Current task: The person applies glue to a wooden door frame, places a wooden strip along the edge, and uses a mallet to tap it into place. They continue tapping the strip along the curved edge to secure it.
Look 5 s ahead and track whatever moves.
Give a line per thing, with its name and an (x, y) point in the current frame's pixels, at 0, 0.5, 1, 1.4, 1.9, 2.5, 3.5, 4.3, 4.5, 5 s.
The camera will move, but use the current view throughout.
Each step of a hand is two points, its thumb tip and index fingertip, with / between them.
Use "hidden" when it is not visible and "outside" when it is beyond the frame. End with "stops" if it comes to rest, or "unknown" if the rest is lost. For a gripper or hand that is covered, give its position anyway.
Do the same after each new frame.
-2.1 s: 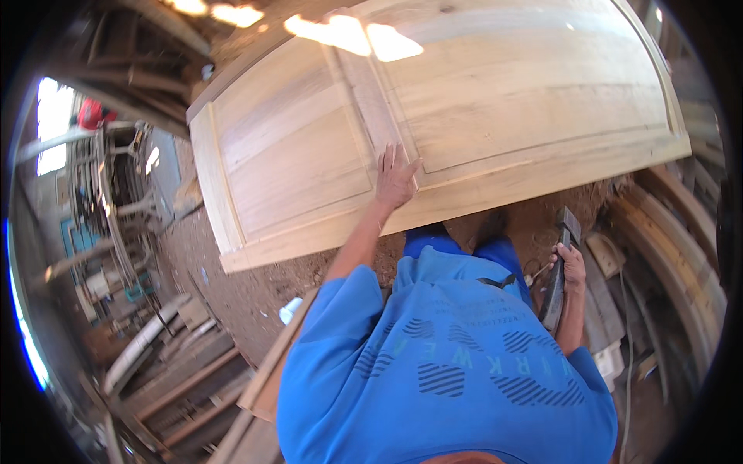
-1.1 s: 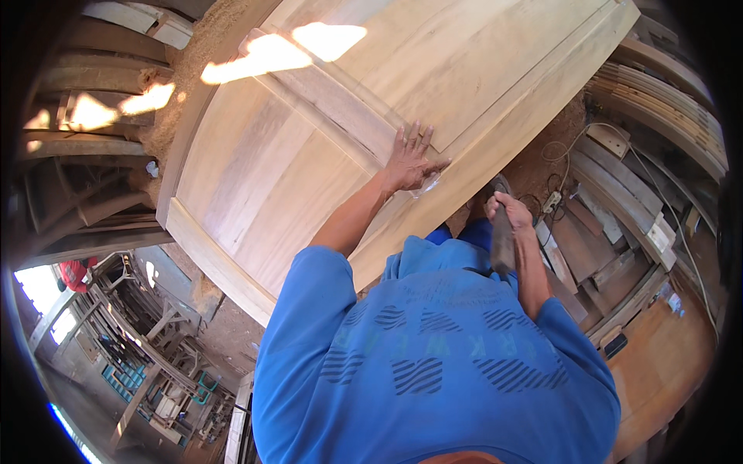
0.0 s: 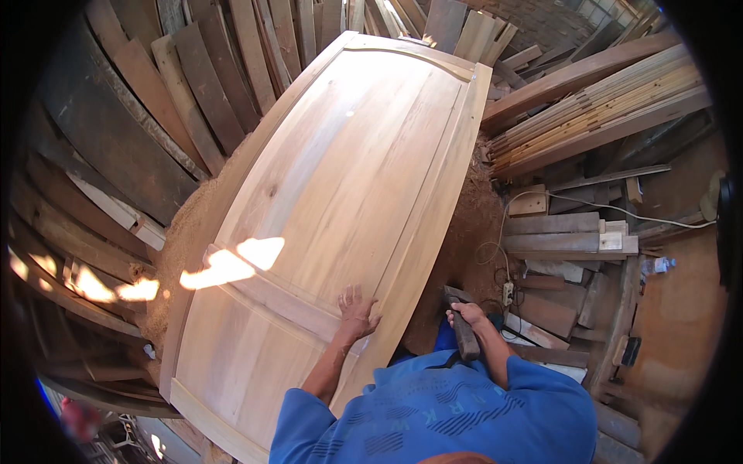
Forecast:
dark square-headed mallet: (460, 318) (501, 248) (506, 172) (490, 143) (468, 106) (455, 115) stops
left hand: (378, 318)/(376, 296) (395, 272)/(360, 263) (393, 284)/(358, 275) (394, 288)/(360, 286) (394, 158)/(367, 167) (394, 143)/(368, 156) (400, 140)/(373, 153) unknown
right hand: (452, 304)/(450, 307) (494, 234)/(491, 237) (501, 162)/(497, 165) (486, 135)/(485, 138) (472, 114)/(474, 116) (486, 97)/(479, 87) (485, 95)/(476, 87) (424, 53)/(428, 63) (429, 52)/(431, 60) (466, 121)/(460, 117)

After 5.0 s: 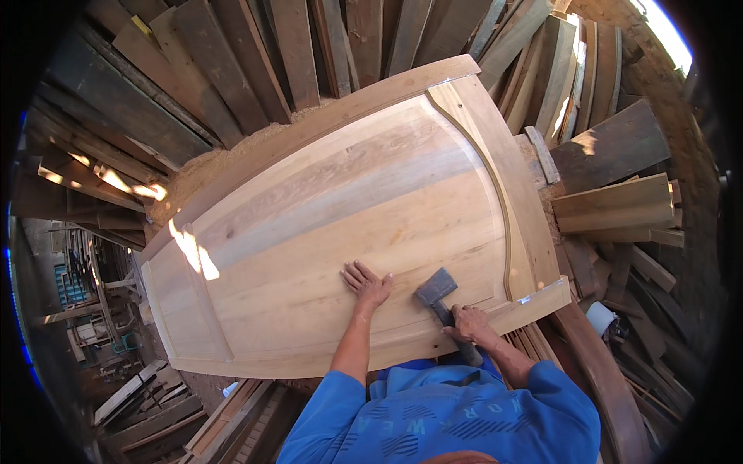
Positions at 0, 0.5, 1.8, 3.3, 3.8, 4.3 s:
dark square-headed mallet: (445, 313) (489, 326) (491, 366) (489, 328) (455, 293) (452, 285)
left hand: (390, 276)/(355, 264) (391, 259)/(363, 239) (343, 132)/(318, 107) (337, 225)/(318, 207) unknown
right hand: (450, 327)/(461, 310) (479, 339)/(485, 329) (490, 382)/(488, 385) (482, 334)/(490, 332) (453, 302)/(461, 300) (445, 291)/(457, 292)

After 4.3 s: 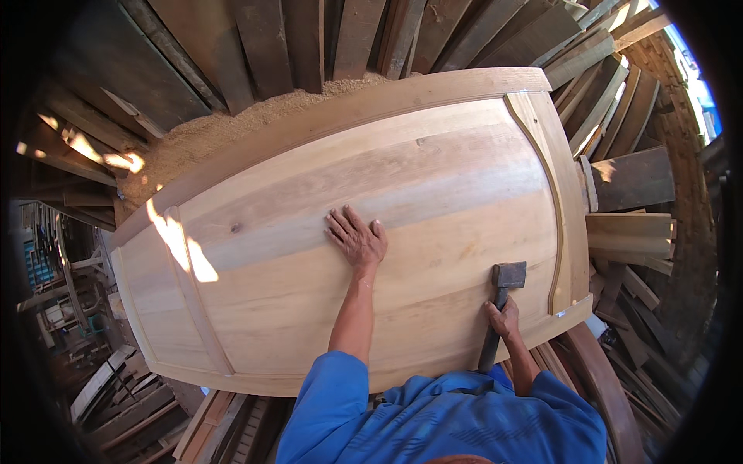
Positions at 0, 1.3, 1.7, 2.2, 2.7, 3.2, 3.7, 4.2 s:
dark square-headed mallet: (502, 298) (593, 340) (591, 349) (611, 297) (608, 271) (618, 270) (615, 240) (622, 214)
left hand: (375, 222)/(345, 207) (459, 287)/(441, 266) (474, 290)/(453, 269) (470, 296)/(449, 280) (493, 284)/(469, 280) (506, 282)/(480, 280) (502, 285)/(476, 292) (506, 278)/(482, 283)
right hand: (489, 302)/(497, 303) (586, 339)/(587, 342) (585, 347)/(585, 349) (605, 301)/(605, 303) (608, 284)/(609, 280) (613, 280)/(612, 282) (619, 254)/(620, 248) (622, 226)/(628, 227)

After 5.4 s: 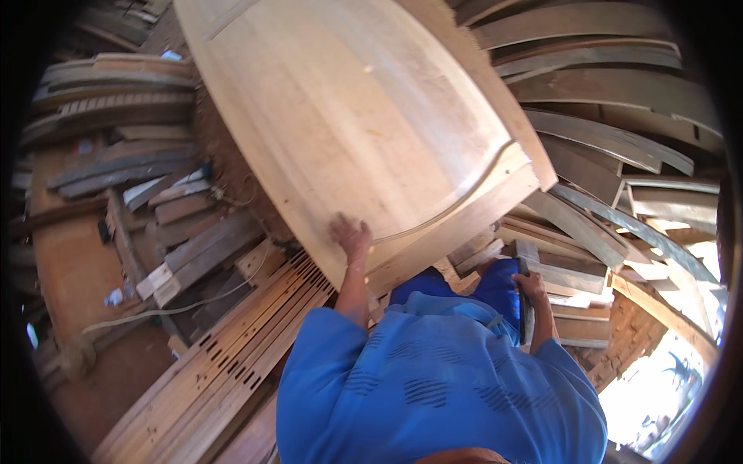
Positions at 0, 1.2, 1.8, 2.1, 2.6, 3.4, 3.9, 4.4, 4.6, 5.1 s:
dark square-headed mallet: (526, 269) (545, 127) (547, 128) (553, 123) (549, 148) (545, 225) (553, 126) (527, 112) (528, 111) (522, 107)
left hand: (362, 223)/(337, 215) (311, 233)/(311, 245) (321, 276)/(317, 290) (324, 281)/(317, 292) (325, 290)/(317, 301) (460, 218)/(460, 190) (484, 133)/(482, 109) stops
right hand: (515, 277)/(519, 284) (545, 132)/(543, 134) (543, 135)/(543, 135) (552, 129)/(550, 129) (546, 148)/(544, 148) (538, 227)/(538, 233) (553, 137)/(552, 134) (531, 125)/(529, 115) (534, 121)/(532, 117) (531, 114)/(530, 106)

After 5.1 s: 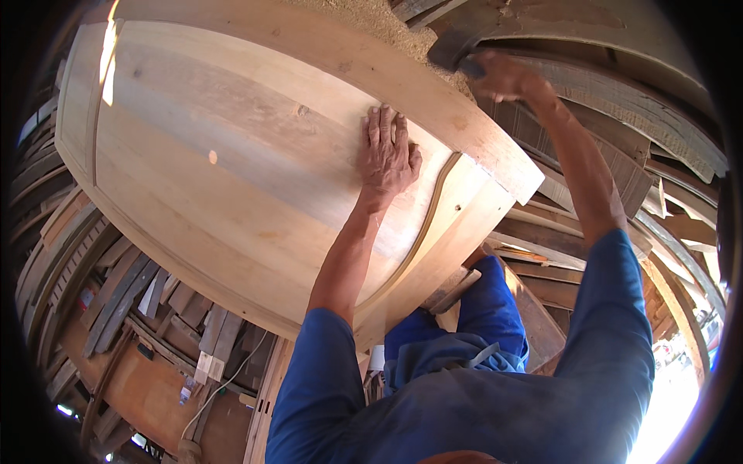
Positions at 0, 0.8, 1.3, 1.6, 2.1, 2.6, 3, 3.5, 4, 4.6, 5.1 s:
dark square-headed mallet: (467, 64) (466, 147) (468, 149) (470, 150) (497, 149) (521, 163) (538, 82) (488, 229) (443, 258) (445, 240) (433, 265)
left hand: (416, 146)/(400, 116) (386, 142)/(395, 126) (388, 141)/(397, 129) (388, 142)/(397, 130) (391, 145)/(392, 124) (317, 285)/(292, 291) (321, 287)/(297, 293) (323, 286)/(297, 286) (330, 319)/(309, 320) (328, 320)/(302, 316) (325, 318)/(279, 304)
right hand: (485, 75)/(480, 55) (468, 167)/(473, 143) (467, 170)/(471, 145) (469, 171)/(472, 145) (490, 163)/(499, 137) (509, 167)/(511, 164) (536, 96)/(538, 93) (478, 230)/(481, 227) (425, 256)/(433, 255) (426, 250)/(446, 234) (416, 270)/(433, 264)

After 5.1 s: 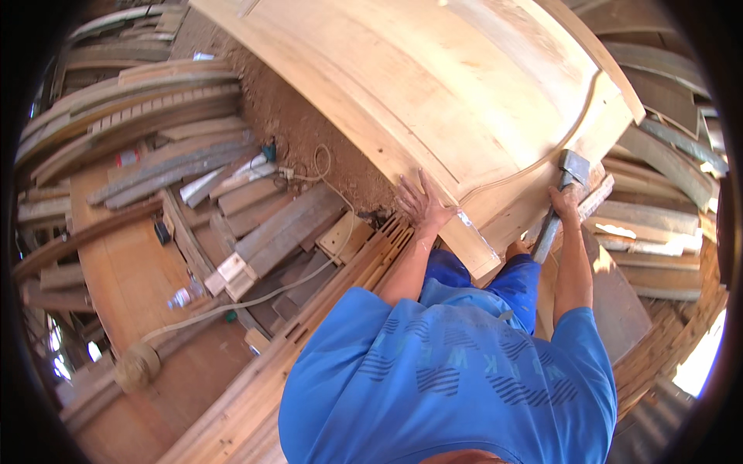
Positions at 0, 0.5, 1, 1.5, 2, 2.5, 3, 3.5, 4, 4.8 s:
dark square-headed mallet: (565, 186) (555, 190) (554, 191) (519, 212) (477, 264) (362, 256) (383, 235) (383, 251) (365, 262) (393, 250)
left hand: (457, 210)/(417, 169) (438, 188)/(429, 159) (464, 231)/(459, 196) (449, 201)/(454, 190) (501, 70)/(506, 47) (525, 26)/(529, 9) (529, 18)/(531, 7) (527, 21)/(529, 10) (540, 20)/outside (539, 13)/outside
right hand: (552, 187)/(563, 189) (537, 191)/(556, 191) (539, 193)/(553, 199) (506, 209)/(505, 212) (476, 252)/(470, 255) (370, 255)/(363, 252) (388, 230)/(385, 231) (389, 246)/(382, 244) (369, 261)/(362, 260) (391, 248)/(390, 247)

